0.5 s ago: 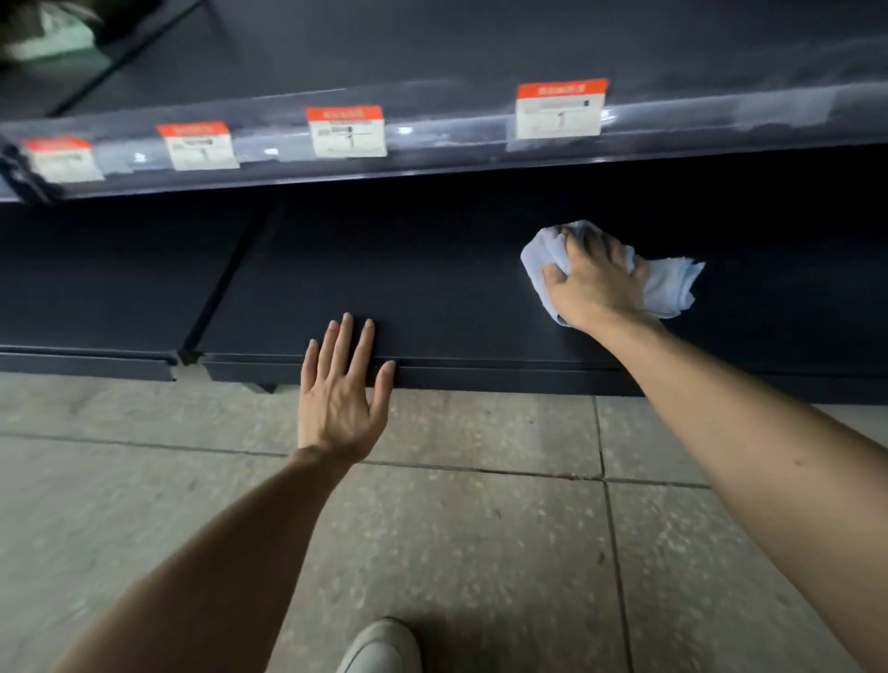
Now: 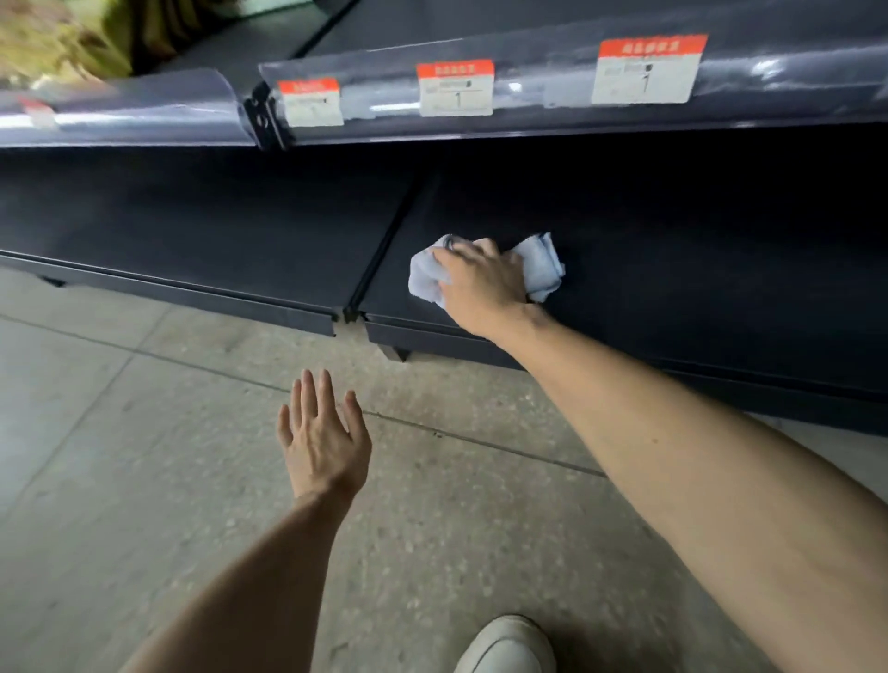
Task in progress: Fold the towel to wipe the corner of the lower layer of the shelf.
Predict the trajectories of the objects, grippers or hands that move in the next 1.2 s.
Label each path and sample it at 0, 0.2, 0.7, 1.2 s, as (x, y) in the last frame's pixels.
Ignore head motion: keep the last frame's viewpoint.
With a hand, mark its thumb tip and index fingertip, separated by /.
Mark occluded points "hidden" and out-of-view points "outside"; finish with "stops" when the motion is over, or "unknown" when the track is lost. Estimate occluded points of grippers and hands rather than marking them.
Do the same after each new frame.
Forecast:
light blue towel: (483, 269) (447, 312) (436, 315) (751, 301)
left hand: (346, 395)/(320, 372) (332, 399)/(306, 380) (362, 374)/(347, 357) (613, 320)/(582, 291)
right hand: (446, 287)/(438, 256) (423, 329)/(397, 310) (421, 315)/(387, 309) (735, 285)/(751, 245)

